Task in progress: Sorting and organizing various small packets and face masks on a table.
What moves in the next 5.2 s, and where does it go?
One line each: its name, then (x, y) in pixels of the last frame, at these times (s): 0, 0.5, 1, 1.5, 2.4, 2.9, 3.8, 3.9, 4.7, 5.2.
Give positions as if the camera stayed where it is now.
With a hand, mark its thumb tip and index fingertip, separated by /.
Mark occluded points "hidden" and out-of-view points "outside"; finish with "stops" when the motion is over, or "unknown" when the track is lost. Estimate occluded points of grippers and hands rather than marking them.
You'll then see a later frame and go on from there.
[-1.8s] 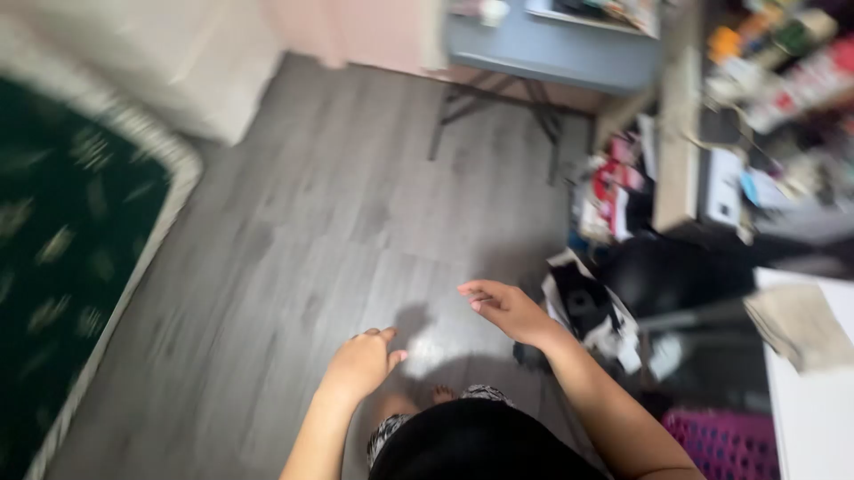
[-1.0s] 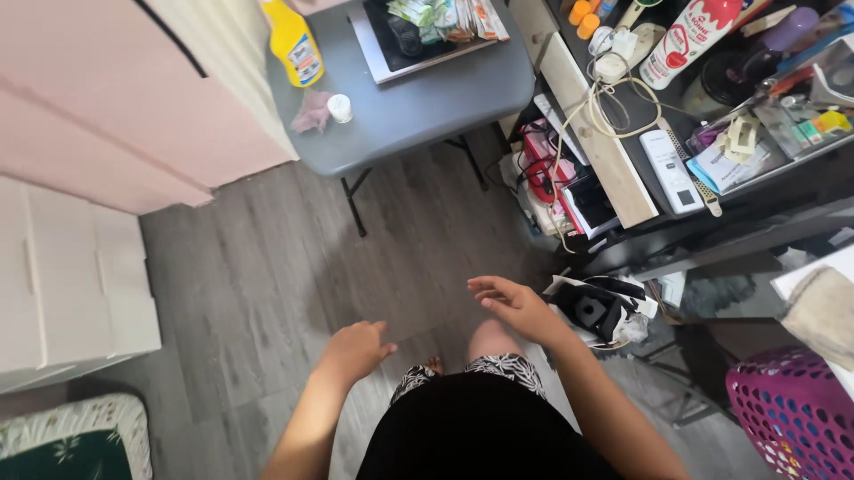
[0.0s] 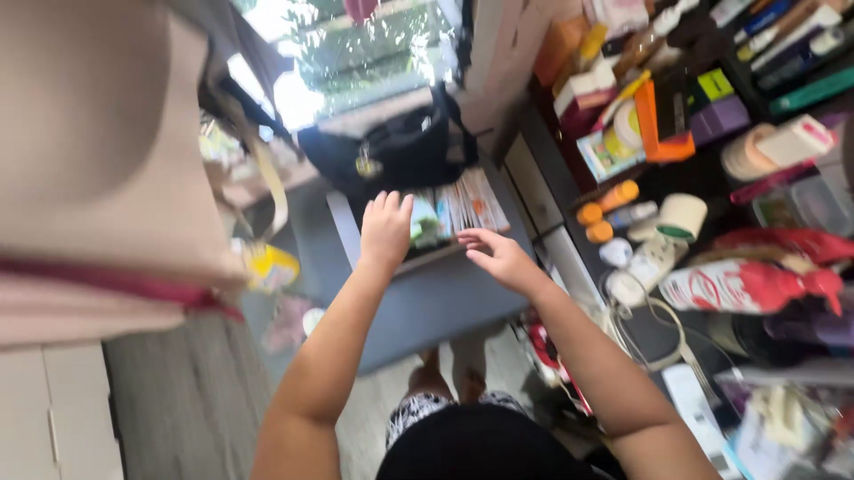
black shoulder bag: (390, 153) (391, 157) (371, 154) (384, 153) (462, 296) (445, 308) (437, 314) (432, 309) (437, 308) (451, 313)
left hand: (409, 230)/(409, 211) (389, 193)/(391, 179) (308, 147)/(294, 131) (326, 150)/(319, 145) (377, 293)/(372, 274) (412, 396)/(396, 355) (422, 356)/(421, 354) (419, 337)/(416, 333) (393, 339)/(385, 335) (387, 334)/(380, 333)
right hand: (469, 258)/(460, 240) (458, 190)/(455, 167) (485, 141)/(485, 96) (431, 108)/(442, 98) (544, 225)/(546, 219) (499, 276)/(503, 263) (451, 299)/(442, 290) (443, 296)/(441, 290) (424, 322)/(419, 314) (533, 275)/(526, 268)

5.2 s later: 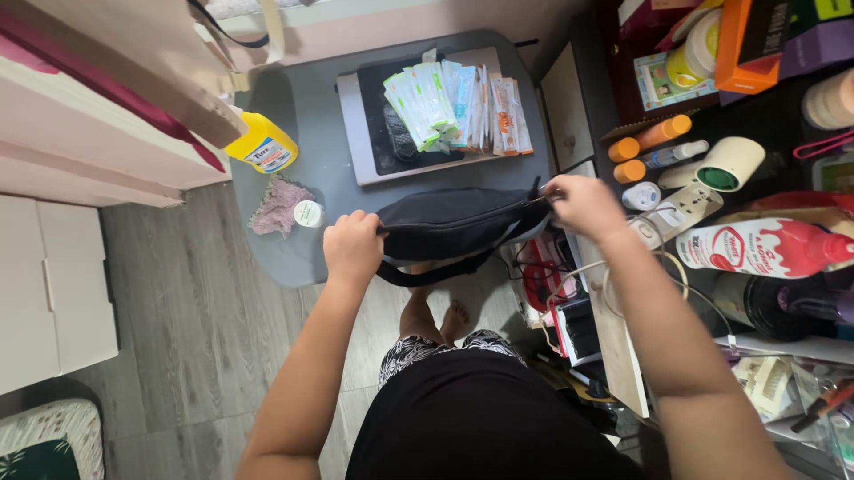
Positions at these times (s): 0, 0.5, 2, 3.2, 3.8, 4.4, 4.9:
black shoulder bag: (458, 223) (454, 224) outside outside hidden hidden hidden
left hand: (385, 233)/(378, 230) (379, 224)/(376, 221) (1, 465)/(21, 474) unknown
right hand: (554, 200)/(548, 192) (468, 305)/(462, 299) (185, 364)/(185, 337) unknown

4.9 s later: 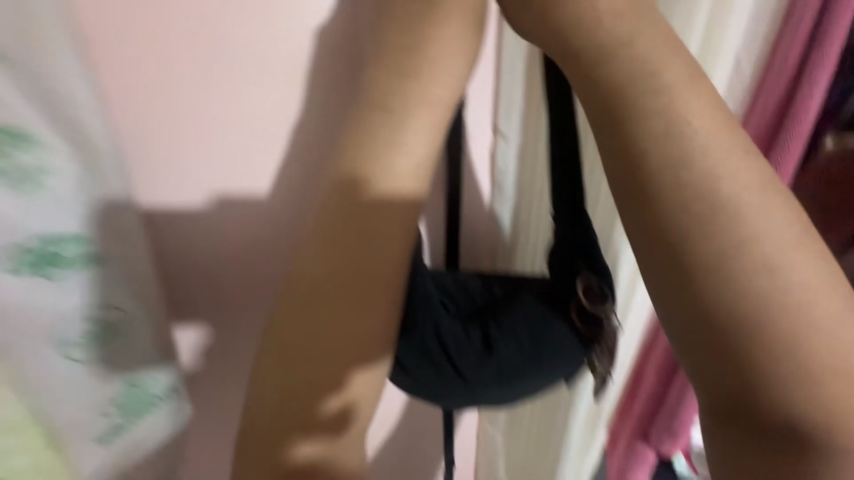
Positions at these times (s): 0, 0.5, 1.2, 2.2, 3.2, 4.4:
black shoulder bag: (494, 333) (365, 325) (539, 477) hidden hidden hidden
left hand: (423, 51)/(410, 8) (280, 189)/(295, 180) outside outside outside outside

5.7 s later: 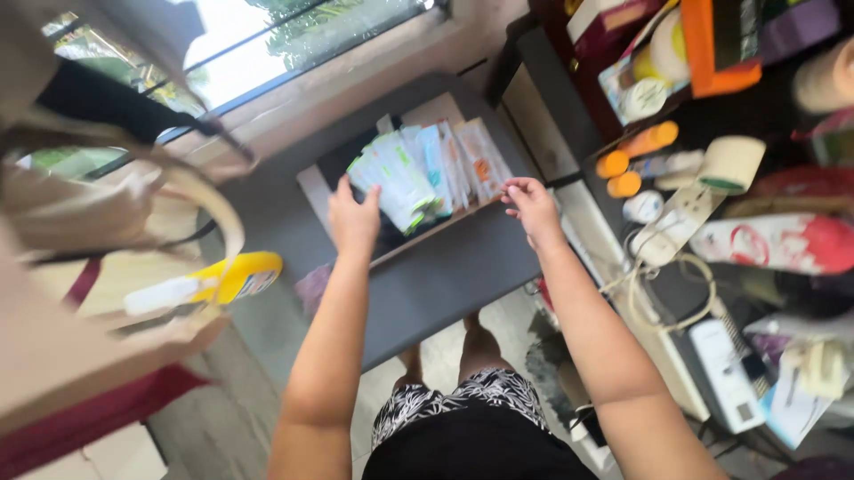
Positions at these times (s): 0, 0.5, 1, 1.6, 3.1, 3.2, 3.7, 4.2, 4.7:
purple cloth: (314, 287) (314, 287) (314, 287) (314, 287) (314, 287) (314, 287) (314, 287) (316, 291) (296, 241)
bunch of green and blue packets: (400, 176) (400, 176) (409, 178) (399, 175) (440, 249) (431, 251) (441, 263) (432, 257) (432, 257)
left hand: (380, 189)/(352, 176) (398, 118)/(385, 111) (380, 159)/(342, 146) (424, 191)/(355, 175) (419, 298)/(427, 258) (415, 296)/(435, 267) (427, 275)/(428, 263) (337, 310)/(329, 290) (351, 216)/(338, 193)
right hand: (511, 190)/(506, 187) (489, 165)/(502, 141) (469, 166)/(489, 142) (482, 169)/(495, 147) (456, 263)/(444, 250) (462, 266)/(450, 257) (463, 275)/(475, 264) (485, 257)/(492, 245) (519, 195)/(520, 187)

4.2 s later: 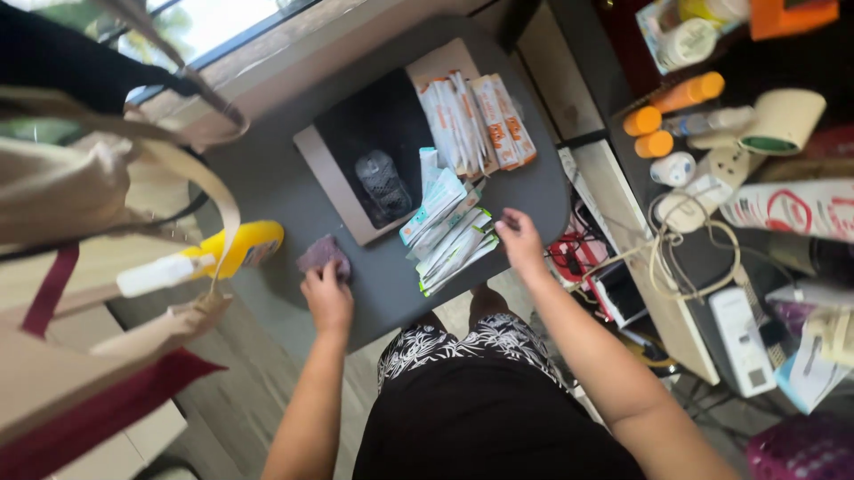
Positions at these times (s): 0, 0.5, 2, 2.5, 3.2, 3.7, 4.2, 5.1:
purple cloth: (323, 259) (297, 206) stops
bunch of orange and white packets: (504, 121) (504, 121) (455, 249) (330, 337) (395, 301) (407, 308) (409, 303) (394, 325)
left hand: (346, 278)/(336, 258) (359, 180)/(344, 156) (448, 242)/(437, 243) (325, 354)/(306, 342) (367, 352)/(359, 324) (367, 339)/(360, 336) (384, 349)/(364, 336) (350, 306)/(337, 313)
right hand: (498, 221)/(505, 208) (538, 154)/(539, 145) (461, 256)/(452, 237) (345, 359)/(337, 332) (387, 315)/(380, 301) (392, 309)/(396, 297) (412, 305)/(408, 279) (392, 314)/(385, 290)

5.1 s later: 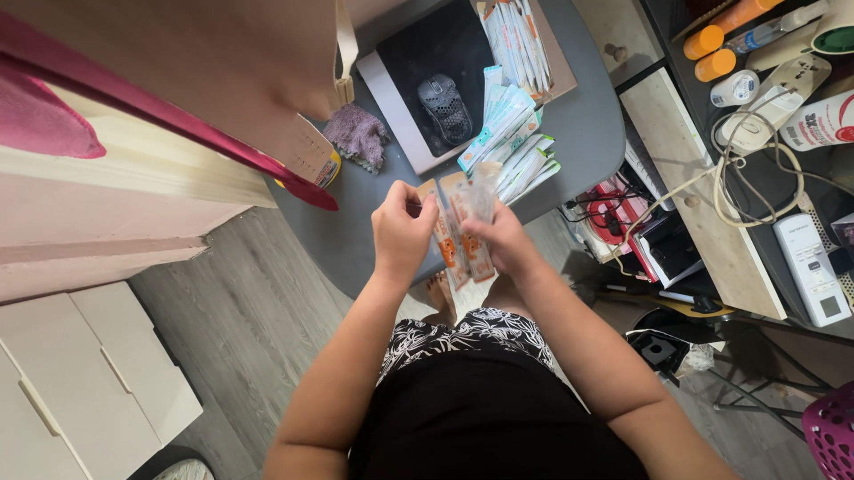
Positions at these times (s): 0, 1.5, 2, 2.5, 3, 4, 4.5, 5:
bunch of orange and white packets: (470, 229) (495, 225) (494, 230) (460, 249) (447, 216) (486, 230) (463, 236) (471, 255)
left hand: (434, 196)/(419, 206) (362, 196)/(348, 191) (480, 233)/(482, 225) (450, 274)/(459, 258) (448, 301)/(457, 292) (377, 257)/(365, 248) (460, 245)/(441, 224) (420, 245)/(417, 243)
right hand: (468, 219)/(457, 200) (487, 212)/(480, 204) (486, 203)/(480, 205) (450, 217)/(446, 221) (447, 188)/(441, 191) (483, 191)/(475, 196) (472, 204)/(457, 208) (466, 221)/(453, 221)

